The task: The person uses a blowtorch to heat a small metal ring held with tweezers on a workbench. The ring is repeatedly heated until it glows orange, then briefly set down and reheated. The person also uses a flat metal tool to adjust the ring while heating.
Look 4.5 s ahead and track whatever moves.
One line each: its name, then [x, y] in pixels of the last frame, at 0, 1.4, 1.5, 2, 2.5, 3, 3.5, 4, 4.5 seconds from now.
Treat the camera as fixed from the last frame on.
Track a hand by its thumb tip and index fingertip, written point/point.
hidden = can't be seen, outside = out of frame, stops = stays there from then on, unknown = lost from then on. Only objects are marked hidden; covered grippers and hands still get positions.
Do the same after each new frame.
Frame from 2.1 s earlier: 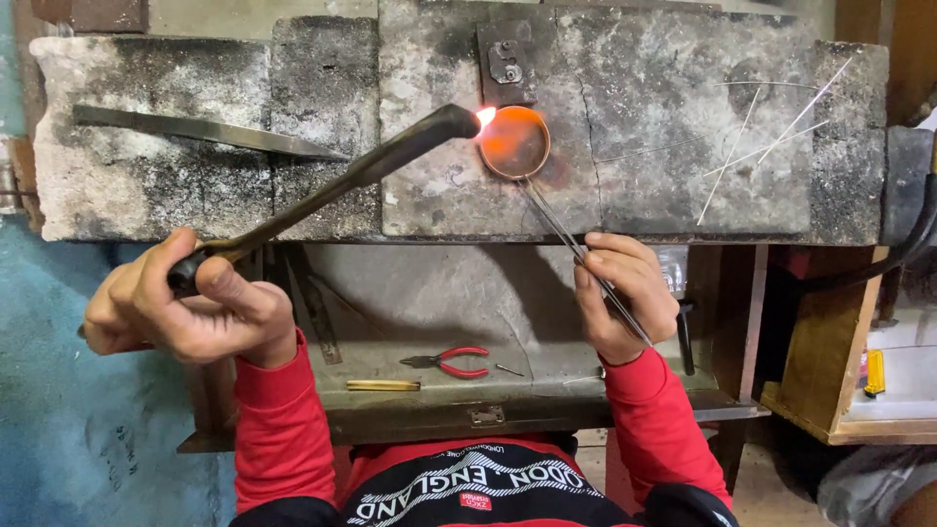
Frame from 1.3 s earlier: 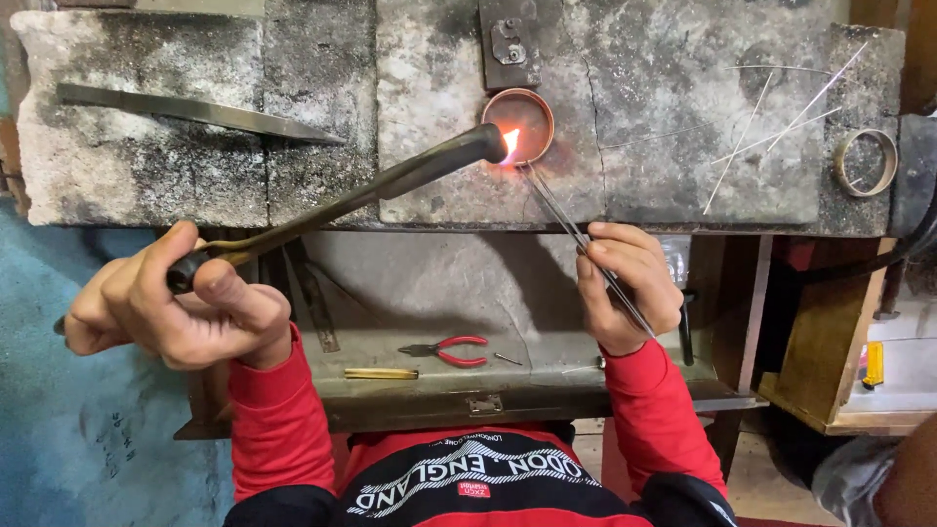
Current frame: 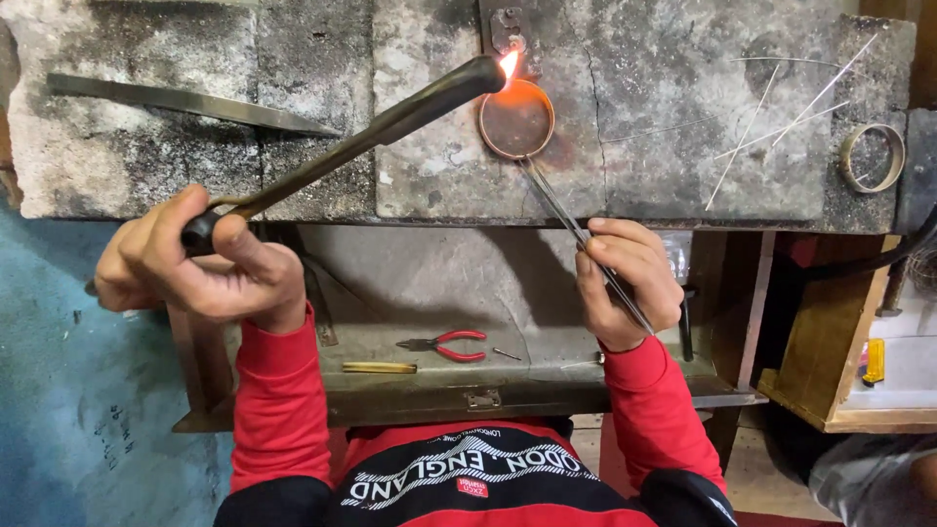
gas blowtorch: [340, 152] [217, 148] [289, 153] [362, 193] [364, 187] [341, 188] [349, 202] [338, 153] [340, 149]
long steel tweezers: [589, 246] [591, 184] [649, 205] [605, 259] [596, 253] [588, 248] stops
copper-colored metal ring: [517, 119] [484, 121] [524, 124] [518, 126] stops
left hand: [224, 232]/[200, 197] [103, 267]/[83, 223] [155, 254]/[146, 214] [232, 251]/[212, 211] [242, 246]/[214, 210] [210, 257]/[192, 219] [221, 260]/[202, 225] [214, 240]/[184, 202] [225, 234]/[193, 201]
right hand: [583, 249]/[591, 251] [603, 193]/[601, 178] [656, 211]/[650, 199] [606, 264]/[611, 258] [593, 260]/[601, 253] [586, 257]/[592, 252] [582, 257]/[590, 254] stops

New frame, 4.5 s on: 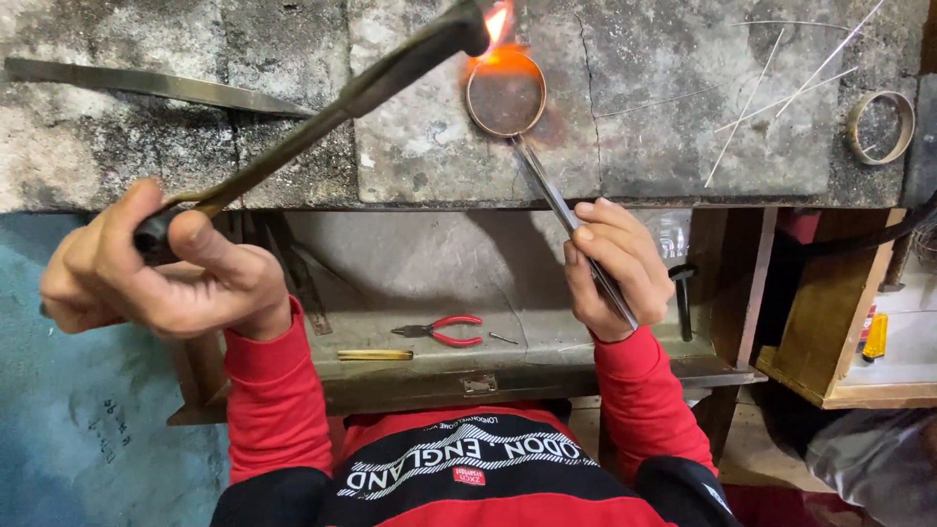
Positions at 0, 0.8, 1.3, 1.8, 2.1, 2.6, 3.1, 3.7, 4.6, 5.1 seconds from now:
gas blowtorch: [310, 130] [330, 184] [302, 160] [380, 145] [378, 165] [352, 189] [287, 157] [366, 163] [290, 147] [340, 159]
long steel tweezers: [577, 233] [576, 231] [577, 232] [575, 232] [574, 233] [575, 233] [575, 233] [575, 233] [575, 233] [630, 223]
left hand: [186, 226]/[153, 190] [186, 258]/[170, 217] [162, 248]/[143, 213] [236, 227]/[211, 186] [231, 245]/[205, 203] [204, 265]/[185, 224] [151, 247]/[129, 217] [214, 237]/[190, 196] [151, 239]/[120, 205] [200, 222]/[175, 186]
right hand: [572, 242]/[580, 238] [572, 245]/[582, 238] [570, 241]/[578, 238] [568, 241]/[577, 240] [571, 241]/[576, 239] [568, 242]/[576, 239] [571, 242]/[577, 240] [571, 241]/[576, 240] [570, 241]/[577, 240] [621, 230]/[629, 217]

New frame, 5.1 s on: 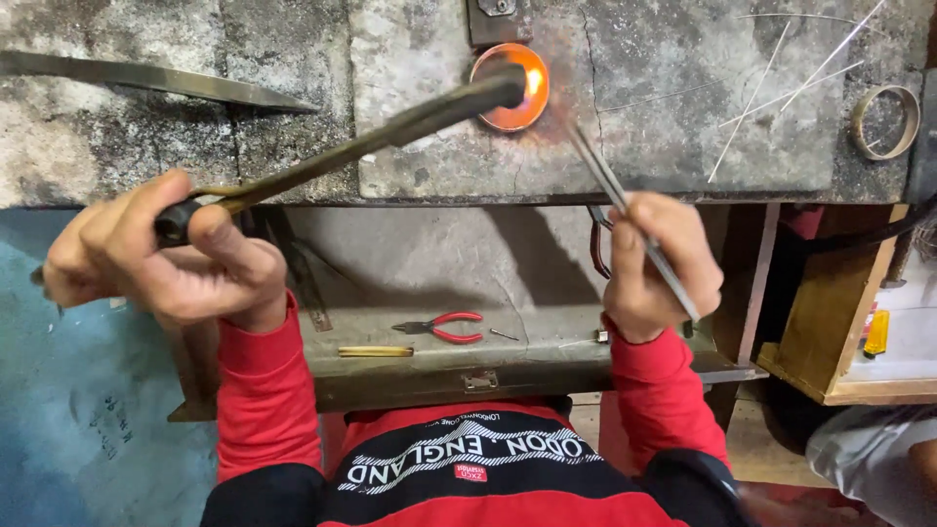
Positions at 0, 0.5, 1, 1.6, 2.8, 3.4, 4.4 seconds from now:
gas blowtorch: [343, 154] [142, 102] [217, 124] [262, 125] [341, 169] [365, 182] [357, 186]
long steel tweezers: [634, 220] [631, 132] [626, 210] [626, 209] [595, 223] [609, 222] [584, 229]
copper-colored metal ring: [509, 86] [510, 90] [554, 97] [553, 99] [513, 87] stops
left hand: [203, 218]/[177, 181] [41, 242]/[21, 207] [108, 231]/[98, 192] [150, 216]/[142, 182] [203, 242]/[185, 206] [232, 247]/[205, 209] [222, 255]/[197, 221]
right hand: [626, 227]/[634, 214] [620, 125]/[624, 114] [629, 201]/[635, 213] [630, 202]/[636, 212] [590, 226]/[596, 220] [603, 225]/[609, 221] [577, 241]/[582, 232]

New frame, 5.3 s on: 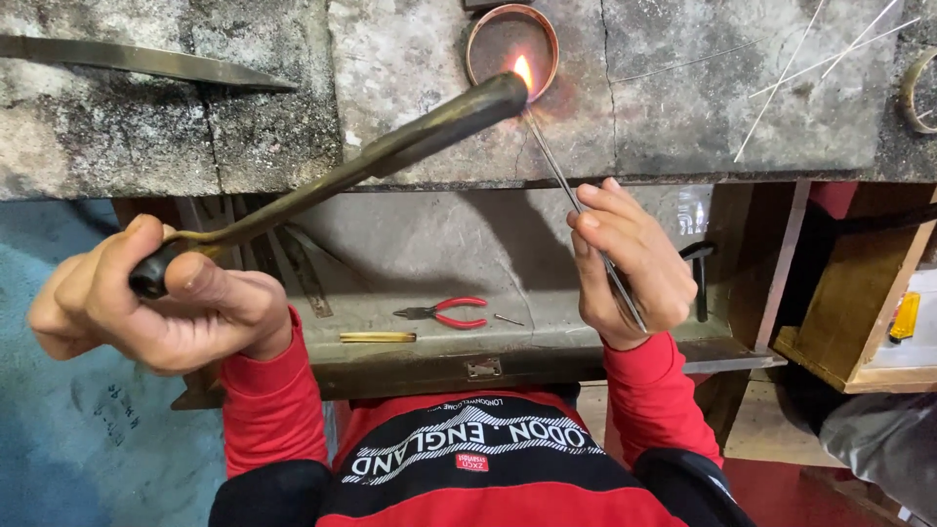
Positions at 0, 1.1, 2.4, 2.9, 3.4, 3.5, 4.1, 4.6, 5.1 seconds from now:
gas blowtorch: [334, 180] [323, 179] [288, 161] [322, 185] [351, 124] [359, 136] [304, 188] [279, 181] [253, 169]
left hand: [177, 268]/[153, 225] [162, 271]/[133, 227] [125, 266]/[97, 224] [151, 277]/[118, 232] [179, 228]/[145, 182] [181, 235]/[149, 188] [119, 294]/[86, 243] [97, 295]/[65, 243] [75, 291]/[47, 242]

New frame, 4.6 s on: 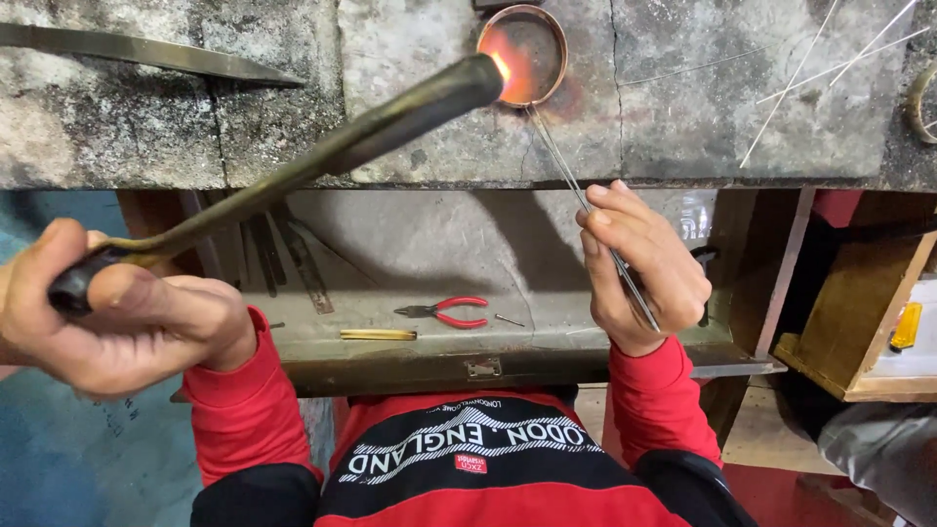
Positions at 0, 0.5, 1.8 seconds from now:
gas blowtorch: [286, 174] [261, 162] [368, 153]
left hand: [103, 284]/[71, 231] [80, 279]/[53, 230] [182, 243]/[156, 190]

